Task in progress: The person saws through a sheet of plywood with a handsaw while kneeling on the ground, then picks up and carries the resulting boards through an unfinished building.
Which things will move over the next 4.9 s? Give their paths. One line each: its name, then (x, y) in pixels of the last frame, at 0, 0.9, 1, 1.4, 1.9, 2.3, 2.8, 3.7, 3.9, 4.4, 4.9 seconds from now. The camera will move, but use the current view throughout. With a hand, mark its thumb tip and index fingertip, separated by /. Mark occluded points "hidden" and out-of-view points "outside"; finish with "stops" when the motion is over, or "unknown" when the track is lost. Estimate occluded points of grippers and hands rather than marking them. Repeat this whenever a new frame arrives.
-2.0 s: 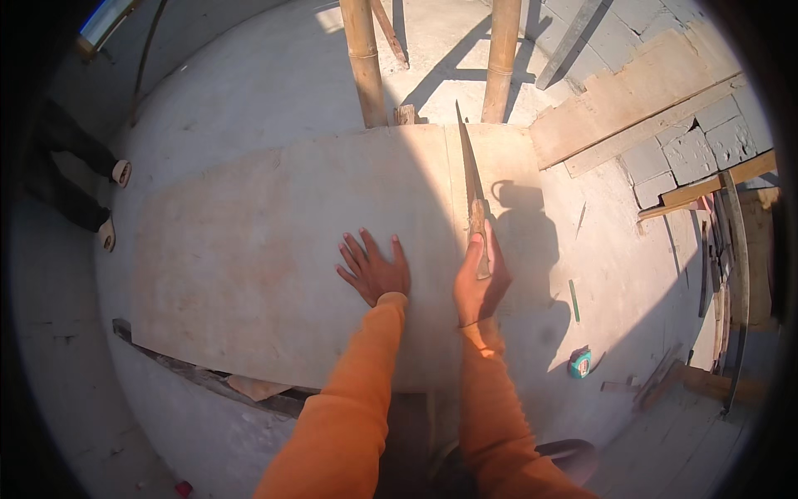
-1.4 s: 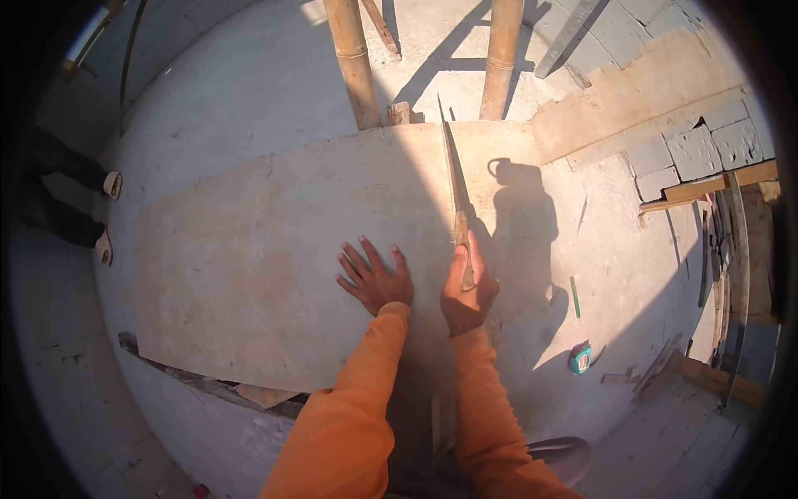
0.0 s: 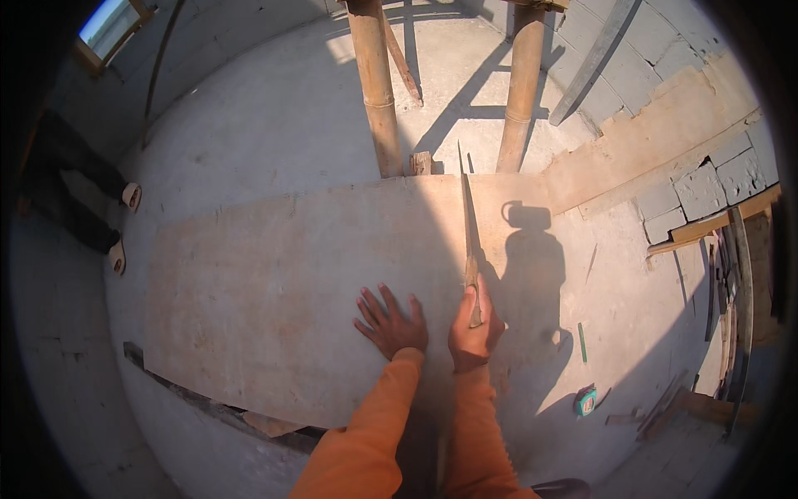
handsaw with wooden handle: (470, 240) (471, 235) (471, 246) (468, 242) (468, 257) (468, 256) (467, 263) (472, 274) (473, 194) (471, 218) (462, 245)
right hand: (470, 290)/(480, 275) (480, 278)/(487, 264) (479, 301)/(486, 285) (476, 293)/(485, 277) (477, 313)/(485, 297) (474, 314)/(482, 298) (474, 313)/(480, 297) (478, 335)/(488, 317) (483, 238)/(487, 229) (480, 254)/(485, 245) (473, 287)/(479, 274)

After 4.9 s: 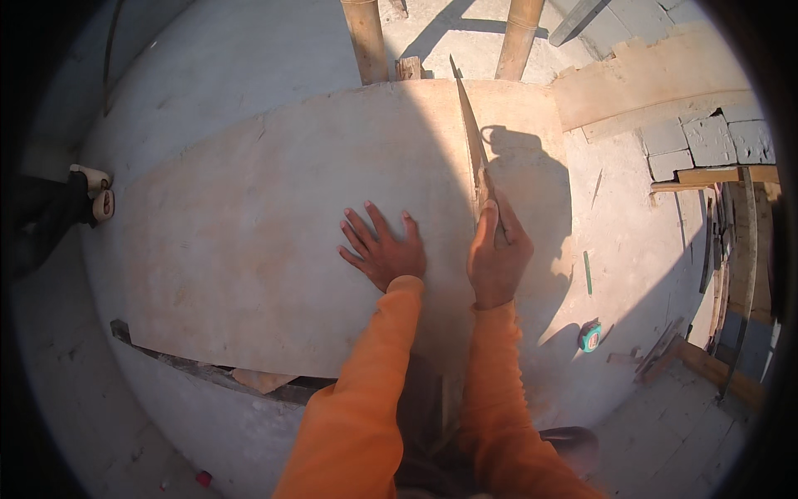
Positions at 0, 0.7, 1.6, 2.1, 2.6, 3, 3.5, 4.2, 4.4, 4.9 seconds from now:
handsaw with wooden handle: (478, 152) (491, 136) (489, 129) (490, 115) (492, 120) (491, 121) (494, 127) (491, 211) (490, 123) (484, 152)
right hand: (492, 203)/(497, 188) (503, 182)/(505, 172) (502, 179)/(507, 165) (503, 158)/(502, 150) (503, 168)/(503, 160) (504, 157)/(504, 150) (508, 173)/(508, 165) (496, 286)/(507, 266) (502, 162)/(498, 156) (497, 199)/(501, 185)

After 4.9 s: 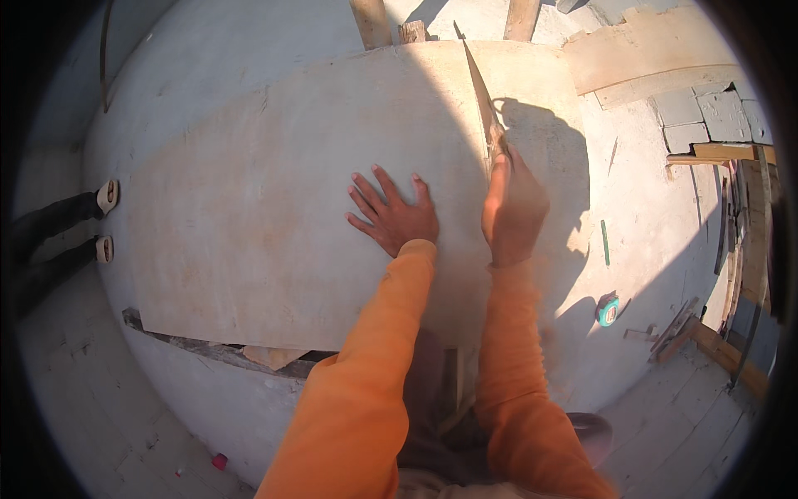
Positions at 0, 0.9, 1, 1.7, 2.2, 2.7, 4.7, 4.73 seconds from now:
handsaw with wooden handle: (486, 110) (484, 110) (494, 183) (491, 89) (497, 87) (487, 83) (489, 140) (490, 173)
right hand: (502, 158)/(506, 145) (500, 159)/(506, 146) (506, 259)/(516, 236) (503, 128)/(508, 118) (511, 121)/(507, 119) (503, 116)/(507, 109) (506, 189)/(514, 174) (508, 227)/(517, 208)

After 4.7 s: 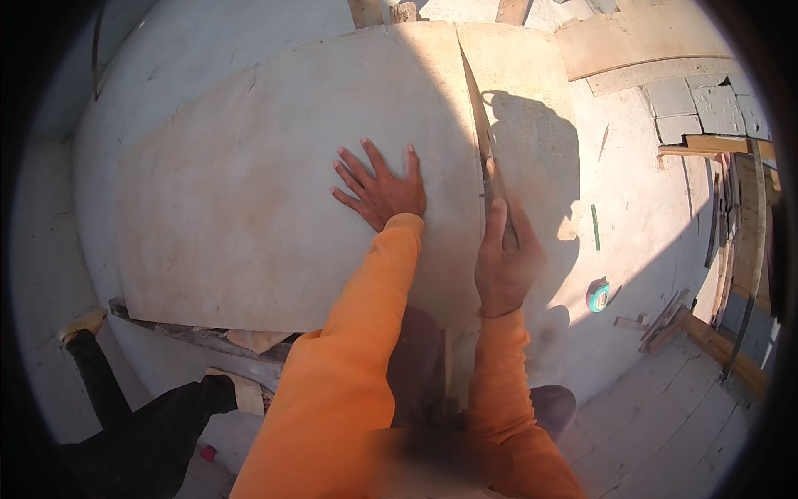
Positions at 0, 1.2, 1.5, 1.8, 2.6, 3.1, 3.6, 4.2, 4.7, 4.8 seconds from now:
handsaw with wooden handle: (486, 145) (498, 101) (493, 218) (485, 137) (499, 100) (502, 90) (500, 99) (486, 195) (491, 230) (495, 240)
right hand: (504, 199)/(514, 181) (503, 156)/(510, 143) (497, 283)/(511, 263) (501, 198)/(511, 182) (504, 151)/(514, 140) (501, 132)/(508, 123) (504, 151)/(512, 136) (493, 247)/(501, 229) (491, 291)/(505, 273) (496, 300)/(511, 282)

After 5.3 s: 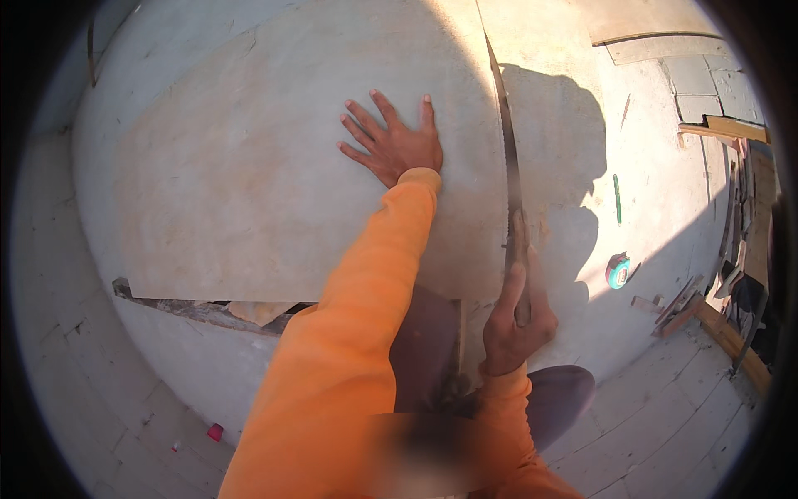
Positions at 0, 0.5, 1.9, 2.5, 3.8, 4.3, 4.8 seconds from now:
handsaw with wooden handle: (514, 187) (518, 171) (516, 193) (520, 87) (514, 226) (509, 215) (512, 191)
right hand: (521, 246)/(535, 226) (525, 226)/(537, 206) (528, 253)/(541, 232) (529, 139)/(535, 126) (522, 292)/(535, 270) (521, 267)/(535, 244) (523, 262)/(534, 240)

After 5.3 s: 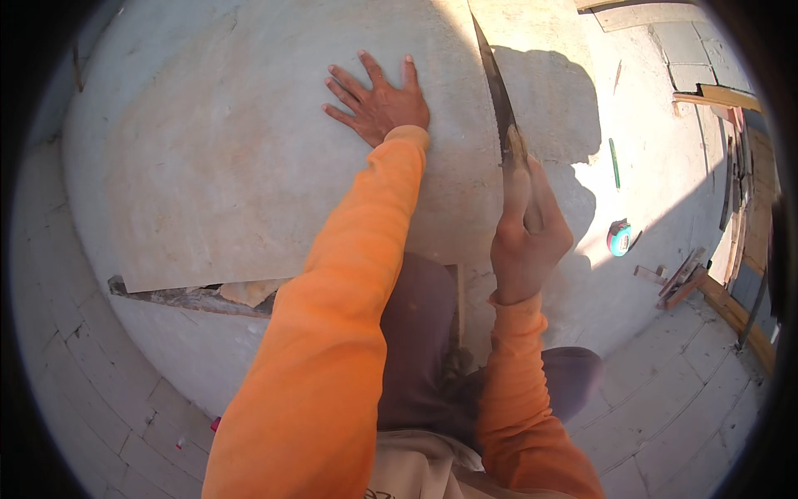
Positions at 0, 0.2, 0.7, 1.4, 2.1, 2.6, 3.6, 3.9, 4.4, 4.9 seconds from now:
handsaw with wooden handle: (506, 122) (491, 111) (496, 143) (506, 139) (500, 137) (496, 157) (504, 211) (513, 119) (510, 118) (509, 130)
right hand: (519, 185)/(528, 166) (511, 176)/(521, 156) (512, 199)/(522, 179) (519, 191)/(529, 173) (513, 205)/(524, 184) (511, 214)/(525, 191) (513, 277)/(526, 254) (525, 170)/(532, 156) (518, 175)/(528, 155) (521, 188)/(532, 168)

